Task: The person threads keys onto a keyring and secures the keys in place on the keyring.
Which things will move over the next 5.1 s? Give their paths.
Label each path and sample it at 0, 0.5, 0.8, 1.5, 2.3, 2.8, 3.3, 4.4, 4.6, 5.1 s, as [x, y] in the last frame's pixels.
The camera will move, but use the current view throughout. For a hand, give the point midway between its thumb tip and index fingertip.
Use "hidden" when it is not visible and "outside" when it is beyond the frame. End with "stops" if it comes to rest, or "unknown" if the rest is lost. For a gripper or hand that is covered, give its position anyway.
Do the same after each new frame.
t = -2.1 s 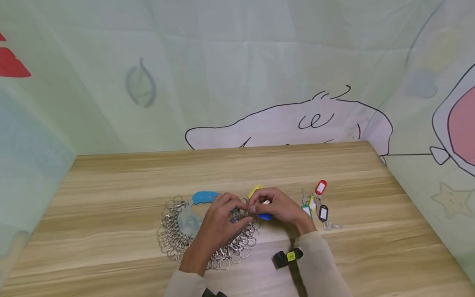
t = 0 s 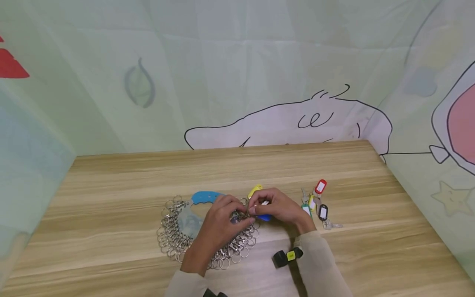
key with blue tag: [263, 217] [262, 211] [262, 205] stops
right hand: [242, 209] [246, 203] [247, 199] [251, 197] [299, 180] [306, 184] [303, 183] [298, 183] [296, 183] [293, 183]

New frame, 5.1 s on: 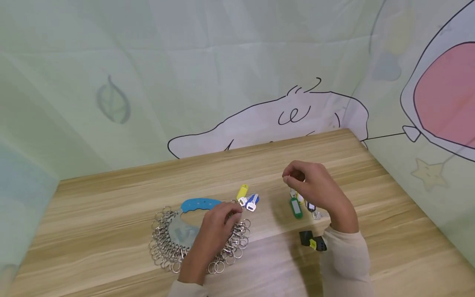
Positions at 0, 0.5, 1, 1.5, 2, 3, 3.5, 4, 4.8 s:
key with green tag: [295, 205] [295, 205] [295, 205] [295, 205] [295, 205] [294, 204] [284, 196] [286, 174] [261, 194]
right hand: [275, 179] [274, 179] [274, 179] [274, 179] [283, 176] [283, 193] [279, 188] [279, 172] [247, 187]

